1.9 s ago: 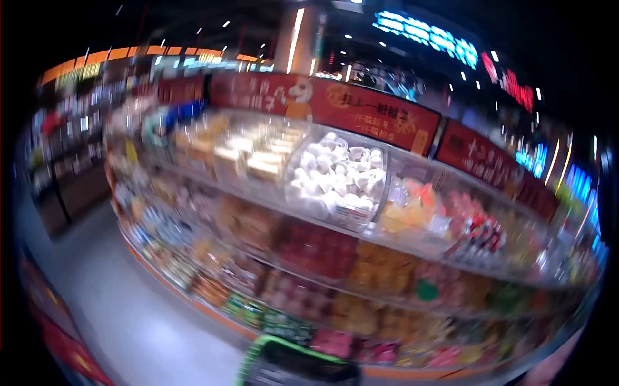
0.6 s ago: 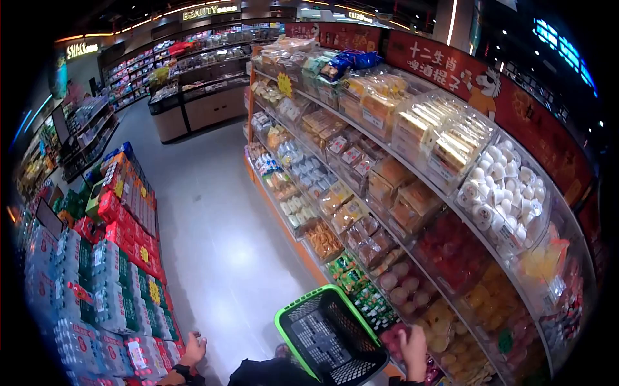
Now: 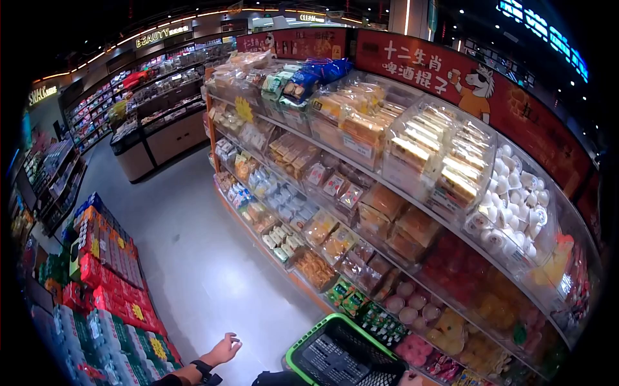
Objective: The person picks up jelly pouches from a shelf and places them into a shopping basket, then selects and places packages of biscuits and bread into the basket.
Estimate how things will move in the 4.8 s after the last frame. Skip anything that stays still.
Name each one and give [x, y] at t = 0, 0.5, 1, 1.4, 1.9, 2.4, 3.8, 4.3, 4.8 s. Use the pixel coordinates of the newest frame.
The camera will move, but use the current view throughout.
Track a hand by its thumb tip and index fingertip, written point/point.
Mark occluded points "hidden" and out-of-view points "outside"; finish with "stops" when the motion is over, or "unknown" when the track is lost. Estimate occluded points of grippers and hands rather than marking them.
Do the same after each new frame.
left hand: [237, 344]/[229, 335] [217, 340]/[212, 338] [236, 335]/[231, 333] [237, 307]/[237, 305] [187, 284]/[191, 287] [184, 217]/[189, 219] [245, 103]/[246, 93] [255, 92]/[263, 72] [257, 92]/[263, 73]
right hand: [406, 374]/[408, 378] [394, 382]/[397, 385] [404, 376]/[407, 378] [404, 328]/[410, 325] [324, 296]/[334, 292] [297, 259]/[307, 259] [278, 248]/[286, 250] [263, 101]/[271, 91] [268, 90]/[271, 76]

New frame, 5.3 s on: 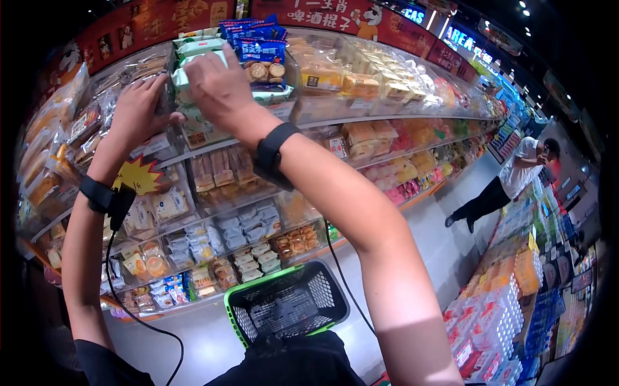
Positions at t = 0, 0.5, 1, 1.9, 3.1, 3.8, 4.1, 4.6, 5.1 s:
green and white biscuit pack: [195, 77] [192, 91] [193, 128] [247, 177] [229, 168] [253, 171] [260, 177] [269, 174] [267, 185]
left hand: [177, 118]/[166, 73] [178, 117]/[167, 69] [198, 140]/[185, 112] [246, 220]/[246, 206] [225, 184]/[241, 167] [199, 178]/[250, 167] [236, 172]/[243, 170] [266, 211]/[246, 164] [258, 226]/[248, 159]
right hand: [195, 82]/[191, 71] [212, 111]/[206, 75] [202, 160]/[197, 96] [255, 144]/[247, 148] [284, 155]/[259, 151] [291, 151]/[273, 154] [261, 225]/[251, 192] [281, 192]/[270, 175] [305, 188]/[287, 152]

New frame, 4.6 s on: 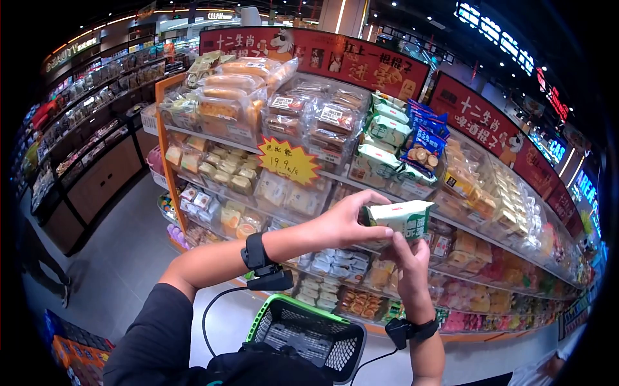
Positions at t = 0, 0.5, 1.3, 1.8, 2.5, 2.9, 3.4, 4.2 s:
green and white biscuit pack: [399, 221] [396, 225] [386, 219] [379, 229] [305, 342] [293, 340] [288, 327] [288, 327]
left hand: [389, 235]/[392, 206] [383, 238]/[397, 203] [375, 216]/[381, 197] [365, 226]/[366, 215] [303, 329]/[299, 338] [289, 331]/[283, 337] [290, 325]/[282, 322] [323, 259]/[324, 258]
right hand: [400, 233]/[398, 223] [416, 236]/[416, 214] [406, 234]/[409, 210] [393, 239]/[395, 226] [310, 341]/[310, 342] [295, 340]/[296, 341] [297, 337]/[299, 338] [340, 280]/[338, 280]

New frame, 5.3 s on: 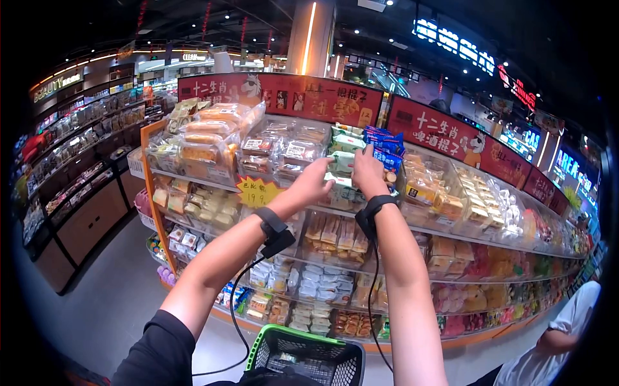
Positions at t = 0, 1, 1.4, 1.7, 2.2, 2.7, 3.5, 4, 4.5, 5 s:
green and white biscuit pack: [343, 161] [339, 207] [344, 225] [344, 233] [333, 226] [338, 223] [316, 322] [292, 364] [286, 361] [283, 363]
left hand: [333, 181]/[333, 159] [329, 198]/[327, 184] [338, 209]/[334, 206] [334, 214]/[329, 219] [340, 239]/[341, 225] [325, 226]/[326, 208] [308, 317]/[305, 321] [288, 360]/[286, 362] [284, 364]/[281, 363] [290, 358]/[283, 353]
right hand: [355, 168]/[360, 156] [347, 234]/[351, 218] [354, 230]/[345, 232] [356, 228]/[344, 238] [348, 241]/[355, 228] [348, 242]/[351, 223] [324, 328]/[327, 328] [296, 365]/[298, 367] [287, 365]/[290, 365] [303, 365]/[302, 368]

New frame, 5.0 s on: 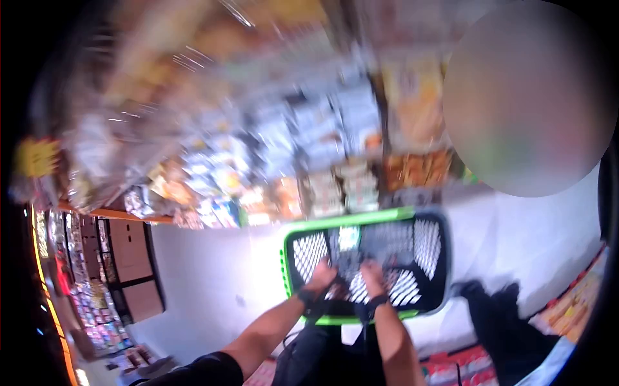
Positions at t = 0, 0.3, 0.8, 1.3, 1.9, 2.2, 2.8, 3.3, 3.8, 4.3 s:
green and white biscuit pack: hidden hidden hidden hidden hidden hidden [173, 367] [271, 355] [232, 351] [162, 365]
left hand: [337, 266]/[327, 257] [322, 269]/[313, 249] unknown
right hand: [362, 264]/[364, 264] [343, 275]/[339, 274] unknown

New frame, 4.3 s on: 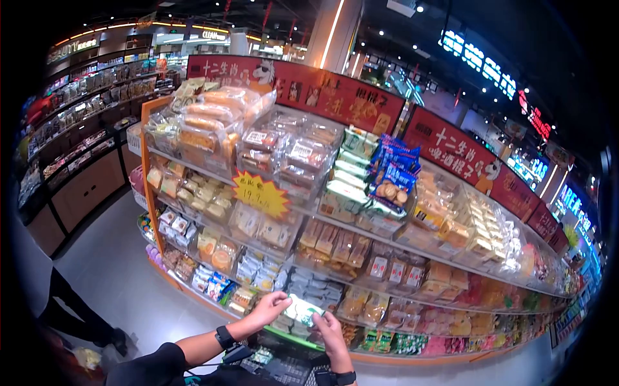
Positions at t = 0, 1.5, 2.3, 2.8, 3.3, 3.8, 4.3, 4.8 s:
green and white biscuit pack: [304, 312] [308, 306] [309, 303] [312, 301] [297, 308] [286, 307] [281, 299] [291, 296]
left hand: [291, 302]/[292, 303] [295, 302]/[303, 307] [308, 308]/[310, 296] [299, 297]/[304, 289] [288, 297]/[293, 291] [277, 295]/[276, 294] [263, 287]/[265, 286] [289, 307]/[273, 284]
right hand: [315, 314]/[315, 317] [319, 311]/[307, 294] [315, 303]/[314, 301] [314, 310]/[318, 300] [300, 319]/[307, 306] [290, 318]/[296, 306] [291, 310]/[300, 298] [294, 310]/[304, 303]

